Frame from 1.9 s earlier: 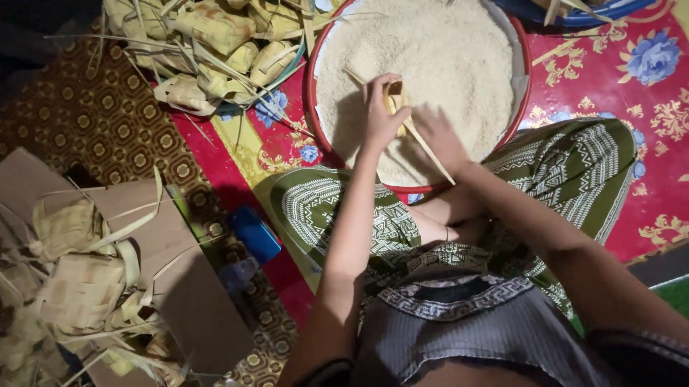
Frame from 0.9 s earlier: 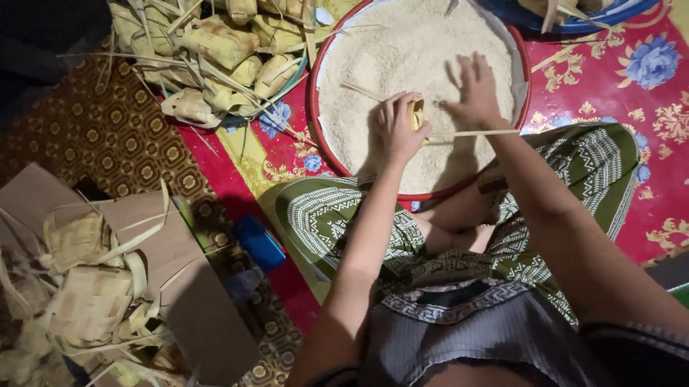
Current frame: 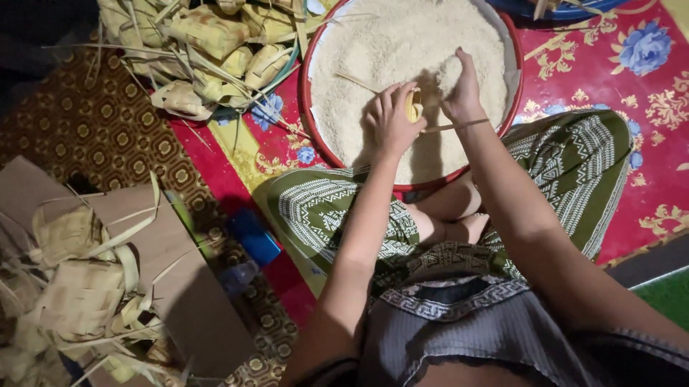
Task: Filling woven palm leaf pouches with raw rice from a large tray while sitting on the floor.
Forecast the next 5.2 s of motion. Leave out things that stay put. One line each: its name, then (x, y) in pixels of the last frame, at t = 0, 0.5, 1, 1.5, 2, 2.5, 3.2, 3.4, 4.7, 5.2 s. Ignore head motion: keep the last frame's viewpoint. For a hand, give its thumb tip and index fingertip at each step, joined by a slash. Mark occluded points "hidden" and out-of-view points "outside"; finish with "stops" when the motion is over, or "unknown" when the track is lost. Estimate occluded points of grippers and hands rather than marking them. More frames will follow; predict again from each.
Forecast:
left hand: (421, 122)/(414, 84) (421, 124)/(416, 86) (422, 123)/(412, 86) (416, 124)/(410, 86) (422, 120)/(410, 86) (419, 122)/(411, 87) (412, 131)/(409, 90) (421, 129)/(413, 87) (409, 129)/(406, 89) (416, 127)/(411, 93)
right hand: (461, 52)/(444, 55) (429, 114)/(429, 88) (419, 86)/(433, 82) (449, 43)/(446, 67) (430, 93)/(433, 88) (421, 76)/(428, 62) (434, 63)/(426, 63) (417, 101)/(436, 93) (433, 55)/(425, 71) (439, 100)/(444, 113)

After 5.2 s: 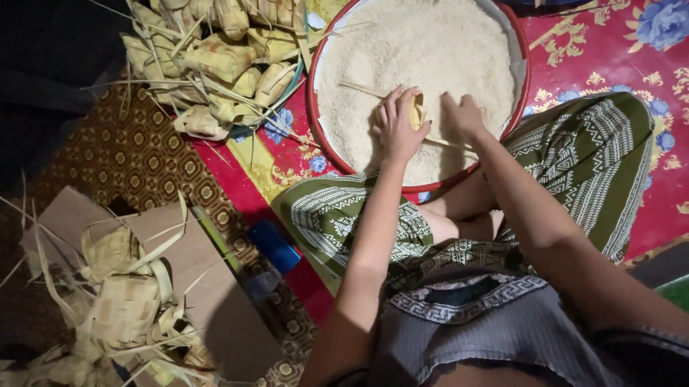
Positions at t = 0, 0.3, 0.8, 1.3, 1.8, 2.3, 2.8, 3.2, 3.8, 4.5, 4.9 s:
right hand: (448, 95)/(455, 108) (457, 60)/(442, 69) (444, 91)/(449, 73) (442, 41)/(436, 48) (451, 58)/(443, 67) (425, 90)/(427, 68) (436, 46)/(428, 47) (436, 97)/(455, 93) (417, 84)/(417, 55) (409, 81)/(405, 62) (435, 65)/(443, 49)

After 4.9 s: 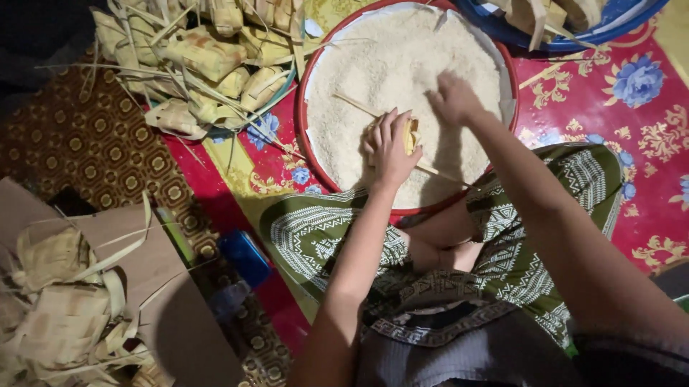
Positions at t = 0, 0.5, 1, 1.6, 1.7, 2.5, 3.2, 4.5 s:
right hand: (429, 94)/(436, 80) (457, 99)/(459, 90) (467, 81)/(450, 79) (435, 106)/(444, 103) (446, 103)/(443, 103) (454, 93)/(449, 101) (424, 107)/(432, 101) (429, 79)/(430, 77)

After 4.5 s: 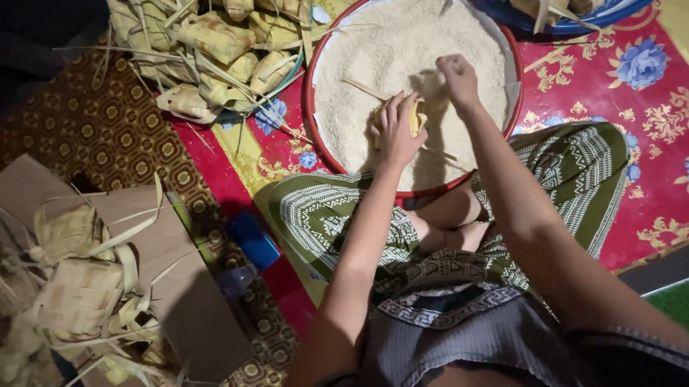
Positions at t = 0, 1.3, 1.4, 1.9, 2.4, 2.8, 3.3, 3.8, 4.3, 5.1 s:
right hand: (441, 63)/(442, 61) (437, 111)/(454, 110) (438, 103)/(452, 109) (434, 91)/(446, 66) (455, 73)/(445, 81) (434, 107)/(450, 100) (451, 74)/(439, 78) (428, 87)/(440, 78) (449, 55)/(437, 60) (446, 56)/(440, 68)

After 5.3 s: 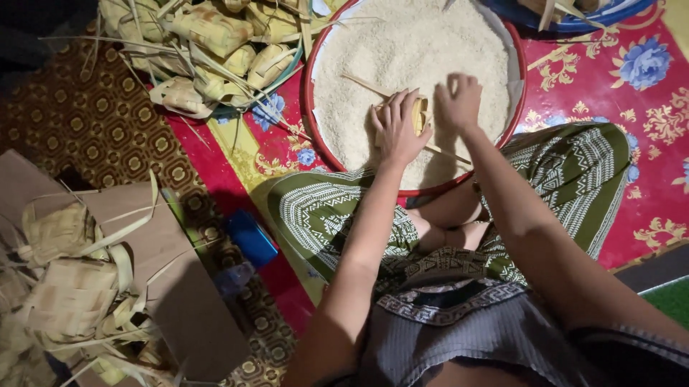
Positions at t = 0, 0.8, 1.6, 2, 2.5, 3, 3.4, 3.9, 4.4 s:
right hand: (438, 83)/(447, 75) (424, 86)/(423, 77) (454, 86)/(468, 68) (434, 100)/(434, 88) (465, 97)/(483, 84) (463, 92)/(460, 95) (470, 74)/(448, 78) (449, 65)/(449, 65) (460, 60)/(459, 69)

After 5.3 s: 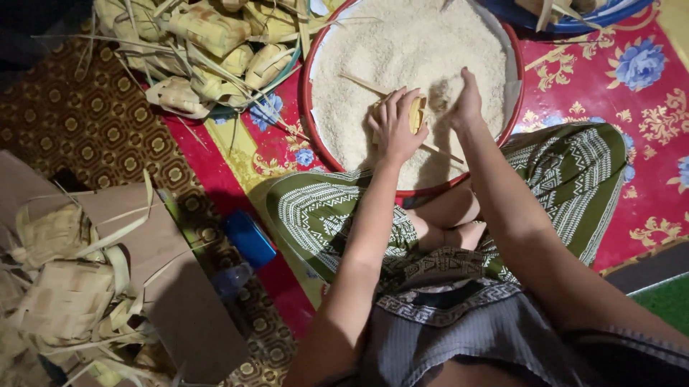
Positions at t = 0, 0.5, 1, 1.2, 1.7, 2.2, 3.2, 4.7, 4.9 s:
right hand: (462, 67)/(445, 78) (438, 71)/(443, 65) (453, 58)/(450, 73) (443, 45)/(437, 57) (432, 81)/(445, 77) (441, 53)/(443, 62) (453, 97)/(467, 98) (430, 76)/(433, 70) (448, 102)/(456, 89)

